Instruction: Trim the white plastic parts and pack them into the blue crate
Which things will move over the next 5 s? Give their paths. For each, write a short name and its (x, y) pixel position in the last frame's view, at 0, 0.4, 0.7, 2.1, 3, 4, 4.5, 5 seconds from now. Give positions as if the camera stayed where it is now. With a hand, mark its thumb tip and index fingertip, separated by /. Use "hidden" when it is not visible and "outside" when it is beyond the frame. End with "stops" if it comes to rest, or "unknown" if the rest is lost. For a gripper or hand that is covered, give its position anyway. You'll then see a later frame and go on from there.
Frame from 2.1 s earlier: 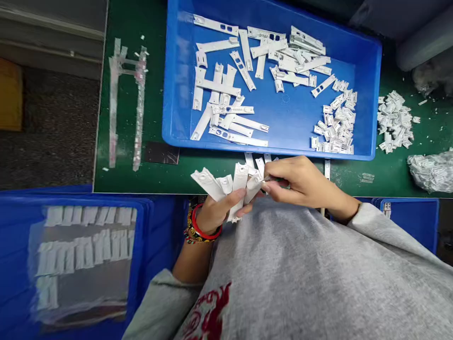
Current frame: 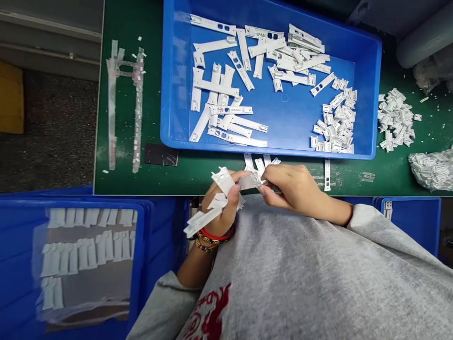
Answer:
bunch of white plastic strips: (212, 203) (217, 210) (215, 201) (222, 202) (219, 209) (225, 217) (213, 213) (197, 207)
white plastic strip: (250, 181) (250, 182) (251, 179) (242, 183) (241, 185) (243, 189) (241, 180) (244, 194)
left hand: (238, 188)/(250, 182) (240, 187)/(251, 180) (238, 186)/(249, 178) (247, 189)/(248, 177) (244, 195)/(242, 179) (250, 198)/(245, 181) (237, 191)/(246, 186) (237, 192)/(249, 206)
right hand: (258, 187)/(265, 191) (259, 188)/(266, 193) (256, 185)/(259, 180) (269, 180)/(256, 181) (261, 183)/(247, 179) (252, 194)/(265, 196) (250, 197)/(267, 197) (253, 192)/(269, 197)

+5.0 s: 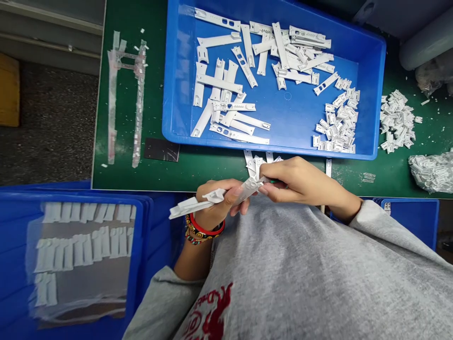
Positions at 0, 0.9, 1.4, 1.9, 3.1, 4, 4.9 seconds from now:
bunch of white plastic strips: (200, 202) (223, 191) (236, 175) (244, 177) stops
white plastic strip: (247, 191) (248, 193) (261, 174) hidden hidden hidden hidden
left hand: (240, 188)/(251, 203) (253, 183)/(255, 194) (245, 180)/(240, 169) (250, 175)/(243, 181) (251, 177)/(244, 180) (249, 187)/(239, 168) (242, 183)/(244, 192)
right hand: (256, 188)/(272, 194) (258, 183)/(260, 178) (270, 174)/(271, 164) (269, 183)/(258, 179) (255, 190)/(264, 191) (252, 181)/(276, 190) (259, 176)/(264, 179)

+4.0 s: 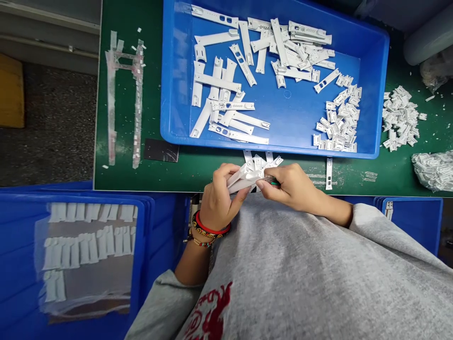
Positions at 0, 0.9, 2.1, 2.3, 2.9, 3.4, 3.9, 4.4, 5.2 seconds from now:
green-handled trimming knife: hidden hidden hidden hidden hidden (261, 174) (272, 170) (263, 173) hidden
white plastic strip: hidden hidden (256, 177) (263, 174) stops
white plastic strip: hidden hidden hidden (234, 171) (239, 175) (241, 176) stops
left hand: (248, 187)/(238, 169) (240, 185)/(243, 193) (246, 180)/(250, 182) (236, 170)/(242, 165) (243, 178)/(250, 166) (245, 183)/(252, 169) (242, 181)/(246, 166) (244, 184)/(250, 169) (248, 183)/(253, 170)
right hand: (250, 183)/(275, 190) (257, 178)/(262, 180) (260, 172)/(260, 170) (273, 158)/(272, 159) (267, 175)/(264, 180) (263, 180)/(254, 182) (257, 178)/(252, 165) (266, 175)/(260, 179) (251, 185)/(262, 190)

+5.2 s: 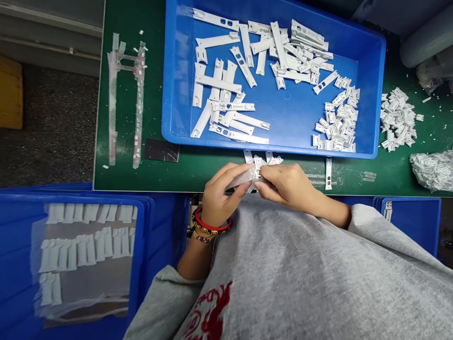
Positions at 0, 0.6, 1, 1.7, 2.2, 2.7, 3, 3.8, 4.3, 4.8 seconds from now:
white plastic strip: (243, 177) (245, 199) (226, 174) hidden hidden hidden hidden hidden hidden hidden
left hand: (249, 182)/(254, 169) (245, 192)/(248, 208) (228, 171)/(234, 184) (261, 174)/(238, 151) (231, 140)/(240, 138) (291, 94)/(295, 53) (291, 83)/(293, 56) (286, 86)/(282, 68) (296, 82)/(298, 73) (287, 61)/(287, 58)
right hand: (252, 184)/(263, 189) (251, 203)/(263, 205) (265, 207)/(275, 207) (266, 174)/(270, 167) (281, 168)/(276, 163) (280, 167)/(273, 163) (279, 166)/(275, 162) (281, 167)/(278, 163) stops

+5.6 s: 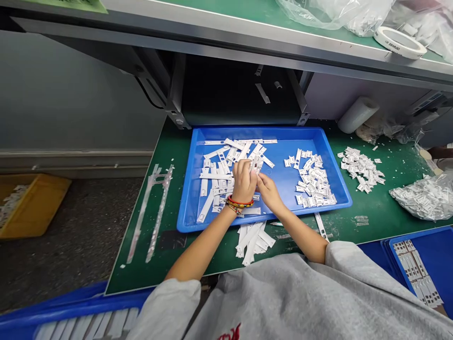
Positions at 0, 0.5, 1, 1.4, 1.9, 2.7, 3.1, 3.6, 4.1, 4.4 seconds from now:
bunch of white slotted plastic strips: (252, 170) (246, 172) (255, 177) (263, 178) (264, 179) (270, 184) (271, 182) (272, 173) (259, 190) (265, 187)
white slotted plastic strip: hidden hidden hidden hidden (242, 182) (241, 185) (251, 187) (249, 198) (253, 194) hidden
left hand: (254, 168)/(254, 167) (256, 173)/(250, 168) (253, 175)/(254, 177) (256, 182)/(260, 201) (256, 180)/(256, 172) (238, 175)/(240, 170) (243, 181)/(247, 182) (251, 196)/(253, 198) (255, 198)/(258, 182) (252, 181)/(259, 175)
right hand: (254, 174)/(246, 177) (257, 184)/(256, 184) (261, 186)/(255, 192) (256, 179)/(259, 183) (258, 187)/(256, 182) (264, 187)/(263, 193) (258, 189)/(263, 188) (270, 176)/(266, 186) (253, 207)/(252, 199) (263, 202)/(264, 200)

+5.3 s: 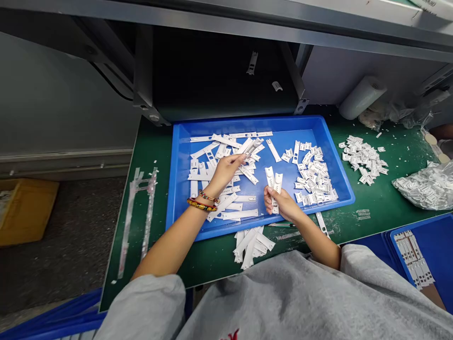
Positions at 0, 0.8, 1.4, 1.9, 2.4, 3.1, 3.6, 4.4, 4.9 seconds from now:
bunch of white slotted plastic strips: (274, 185) (265, 181) (268, 182) (272, 184) (285, 181) (281, 180) (278, 185) (282, 189) (281, 187)
white slotted plastic strip: (246, 151) (260, 174) (260, 183) (265, 187) hidden hidden hidden hidden hidden
left hand: (247, 156)/(248, 161) (257, 181)/(262, 169) (257, 184)/(264, 173) (261, 185)/(268, 173) (258, 152)/(261, 151) (268, 167)/(273, 157) (258, 173)/(270, 167) (252, 155)/(247, 150) (242, 152)/(245, 151)
right hand: (267, 187)/(266, 195) (264, 186)/(262, 186) (262, 189)/(260, 190) (268, 185)/(265, 190) (279, 185)/(279, 183) (275, 177)/(269, 181) (267, 185)/(262, 184) (276, 184)/(274, 188) (273, 186)/(274, 191)

